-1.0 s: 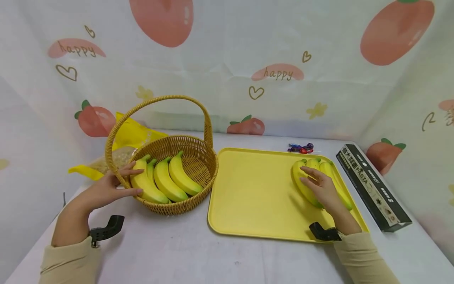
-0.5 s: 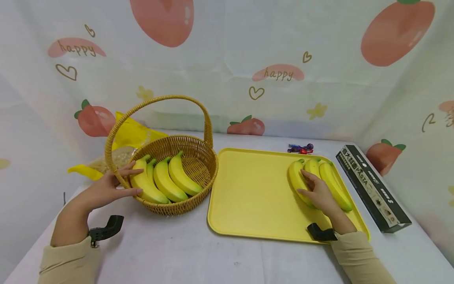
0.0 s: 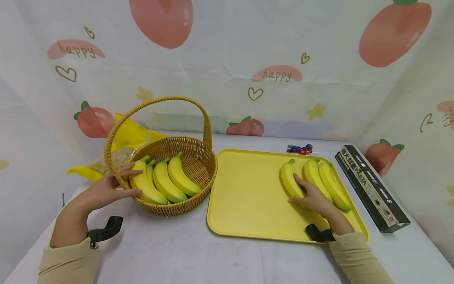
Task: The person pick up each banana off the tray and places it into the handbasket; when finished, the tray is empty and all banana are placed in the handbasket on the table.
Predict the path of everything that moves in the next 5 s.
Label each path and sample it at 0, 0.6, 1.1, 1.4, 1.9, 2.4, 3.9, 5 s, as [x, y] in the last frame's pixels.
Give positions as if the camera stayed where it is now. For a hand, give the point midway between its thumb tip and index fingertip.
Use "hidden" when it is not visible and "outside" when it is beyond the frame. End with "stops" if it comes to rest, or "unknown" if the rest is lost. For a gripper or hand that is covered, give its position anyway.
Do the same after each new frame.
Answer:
yellow banana: [290, 181] [288, 180] [279, 173] [266, 167] [241, 165] [215, 169] [159, 178] [160, 178]
right hand: [291, 186] [288, 184] [280, 177] [268, 174] [243, 172] [218, 176] [155, 175] [165, 171]

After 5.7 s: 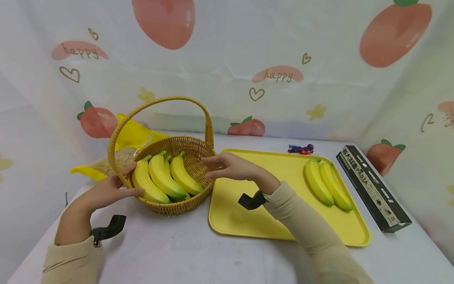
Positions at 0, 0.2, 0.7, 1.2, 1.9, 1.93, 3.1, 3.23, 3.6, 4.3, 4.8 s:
yellow banana: [316, 183] [316, 183] [316, 183] [316, 183] [316, 183] [316, 183] [309, 180] [305, 180] [299, 179] [294, 175] [277, 172]
right hand: [200, 170] [210, 172] [236, 179] [263, 185] [303, 173] [304, 172] [309, 180] [306, 181] [300, 182] [296, 180] [280, 179]

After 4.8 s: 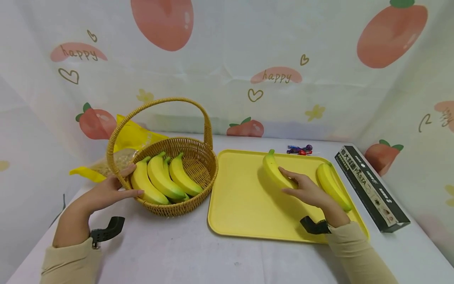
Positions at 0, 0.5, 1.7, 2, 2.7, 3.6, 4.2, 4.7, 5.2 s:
yellow banana: [276, 173] [254, 170] [193, 167] [181, 166] [176, 172] stops
right hand: [278, 179] [258, 178] [196, 172] [182, 169] [174, 172] [180, 177] [192, 164] [228, 164] [273, 170]

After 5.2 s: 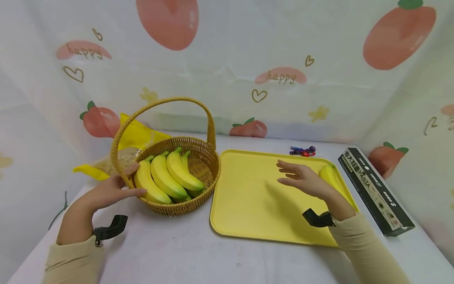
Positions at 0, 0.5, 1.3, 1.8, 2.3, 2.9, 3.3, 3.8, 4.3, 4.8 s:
yellow banana: [336, 185] [336, 185] [334, 185] [334, 186] [334, 185] [329, 184] [323, 178] [304, 174] [275, 171] [239, 172]
right hand: [277, 171] [315, 180] [333, 182] [334, 185] [334, 188] [330, 188] [324, 183] [303, 179] [275, 176] [242, 179]

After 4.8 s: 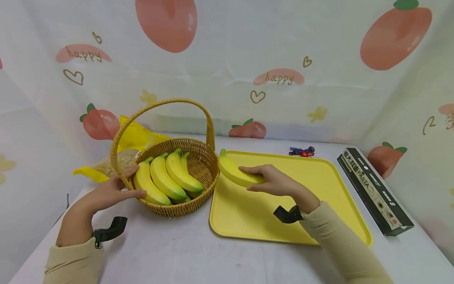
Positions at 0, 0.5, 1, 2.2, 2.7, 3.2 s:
yellow banana: [236, 172] [205, 164] [192, 160] hidden hidden hidden
right hand: [241, 180] [210, 168] [192, 161] unknown

